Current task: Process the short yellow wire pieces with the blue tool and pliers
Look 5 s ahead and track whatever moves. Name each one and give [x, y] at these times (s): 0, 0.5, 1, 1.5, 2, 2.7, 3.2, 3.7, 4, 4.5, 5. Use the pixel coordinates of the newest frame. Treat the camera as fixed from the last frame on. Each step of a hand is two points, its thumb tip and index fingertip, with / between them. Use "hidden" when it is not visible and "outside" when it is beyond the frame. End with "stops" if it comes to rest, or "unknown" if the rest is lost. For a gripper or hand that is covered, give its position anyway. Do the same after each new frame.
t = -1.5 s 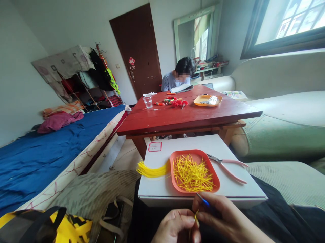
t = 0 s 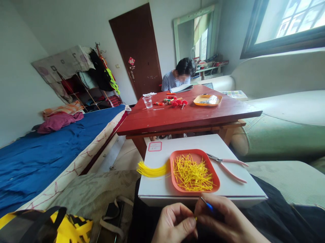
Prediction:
blue-handled tool: [209, 206] [209, 206] [210, 206] [209, 211] [210, 213] [209, 211] [209, 210] [211, 210] [213, 211] [215, 216] [214, 214]
short yellow wire piece: [196, 218] [196, 218] [195, 217] [196, 219] hidden hidden [199, 223] [199, 221] [199, 223] [191, 224] [198, 221]
left hand: [198, 217]/[193, 223] [198, 218]/[194, 226] [198, 219]/[194, 224] [197, 219]/[194, 227] [202, 219]/[198, 229] [199, 222]/[198, 231] [202, 224]/[200, 232] [197, 222]/[197, 229] [194, 222]/[198, 228] [196, 221]/[199, 227] [193, 222]/[198, 229]
right hand: [193, 216]/[201, 227] [193, 216]/[202, 229] [194, 216]/[202, 227] [195, 215]/[203, 230] [198, 216]/[202, 230] [196, 217]/[206, 229] [200, 217]/[206, 228] [201, 220]/[205, 227] [199, 220]/[208, 229] [201, 216]/[207, 231] [203, 221]/[206, 228]

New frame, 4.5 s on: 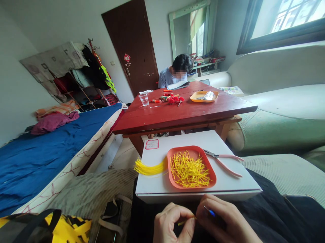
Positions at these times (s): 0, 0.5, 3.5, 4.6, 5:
blue-handled tool: [211, 212] [210, 210] [211, 205] stops
short yellow wire piece: [188, 220] [194, 217] stops
right hand: [197, 212]/[203, 227] [199, 217]/[203, 224] [197, 209]/[203, 220] [197, 207]/[203, 219] [196, 206]/[204, 219]

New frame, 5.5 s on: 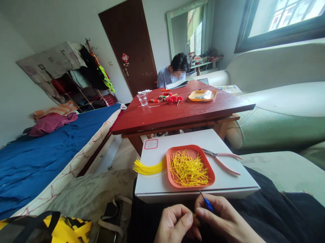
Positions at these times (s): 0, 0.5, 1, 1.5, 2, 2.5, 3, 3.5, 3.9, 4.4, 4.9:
blue-handled tool: [208, 203] [208, 203] [208, 203] [208, 204] [205, 214] [206, 203] [205, 211] [206, 210] [206, 209] [206, 222] [199, 235]
short yellow wire piece: [194, 215] [194, 215] [190, 216] [185, 217] [182, 218] [184, 216] [182, 218] [186, 218] [185, 219] [180, 221] [178, 222]
left hand: [193, 211]/[197, 227] [195, 212]/[198, 227] [193, 212]/[197, 226] [193, 212]/[195, 224] [196, 212]/[198, 227] [194, 212]/[195, 229] [196, 214]/[193, 229] [193, 217]/[192, 230] [196, 217]/[193, 233] [193, 216]/[194, 228] [194, 215]/[192, 227]
right hand: [195, 206]/[202, 218] [195, 206]/[201, 220] [196, 209]/[202, 221] [195, 208]/[203, 219] [193, 212]/[196, 225] [193, 209]/[200, 218] [192, 212]/[199, 225] [192, 212]/[200, 223] [193, 213]/[204, 223] [199, 216]/[199, 226] [202, 220]/[195, 227]

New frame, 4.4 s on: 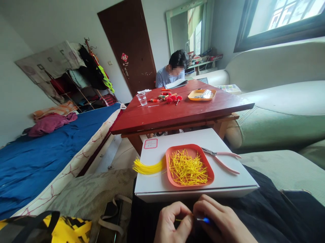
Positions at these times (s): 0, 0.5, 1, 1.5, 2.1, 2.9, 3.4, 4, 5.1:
blue-handled tool: [205, 220] [199, 233] [207, 209] [205, 204] [206, 206] [202, 209] [200, 222] [204, 210] [205, 207]
short yellow wire piece: [180, 220] [178, 221] [192, 216] [193, 215] [193, 218] [180, 220] [181, 220] [181, 219] [193, 216]
left hand: [192, 215]/[193, 227] [193, 214]/[191, 226] [192, 214]/[193, 227] [189, 213]/[193, 223] [197, 215]/[189, 224] [191, 212]/[190, 226] [195, 210]/[191, 220] [191, 212]/[192, 223] [194, 214]/[191, 224]
right hand: [198, 215]/[198, 224] [201, 219]/[194, 226] [196, 214]/[200, 223] [196, 213]/[197, 218] [193, 212]/[200, 220] [191, 207]/[197, 220] [201, 214]/[194, 222] [194, 208]/[197, 220] [191, 212]/[200, 220]

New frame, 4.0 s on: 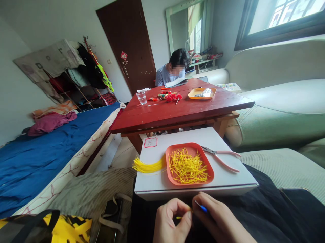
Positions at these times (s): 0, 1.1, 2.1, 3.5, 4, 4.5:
blue-handled tool: [203, 208] [205, 205] [199, 217] [203, 209] [203, 203] [203, 201]
short yellow wire piece: [181, 217] [193, 214] hidden hidden [192, 211] [194, 211]
right hand: [193, 206]/[197, 218] [191, 210]/[199, 218] [202, 211]/[195, 219] [194, 206]/[197, 217] [195, 209]/[198, 215] [196, 207]/[196, 209]

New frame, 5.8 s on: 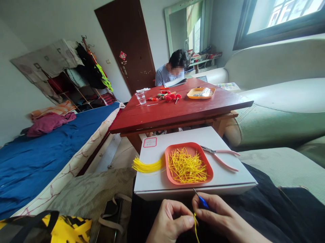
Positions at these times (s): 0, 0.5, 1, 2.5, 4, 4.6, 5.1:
blue-handled tool: [203, 200] [203, 200] [204, 197] [205, 197] [207, 203] [208, 201] [215, 168]
short yellow wire piece: [196, 226] [194, 219] [191, 209] [192, 209] [195, 211] [196, 211] [193, 205]
left hand: [192, 219]/[190, 221] [191, 223]/[189, 217] [184, 214]/[178, 211] [188, 210]/[195, 213] [196, 211]/[195, 220] [199, 213]/[197, 220] [193, 207]/[194, 212]
right hand: [195, 208]/[196, 212] [195, 208]/[198, 214] [196, 203]/[195, 207] [200, 202]/[197, 207] [200, 209]/[198, 218] [201, 206]/[200, 212] [228, 170]/[211, 161]

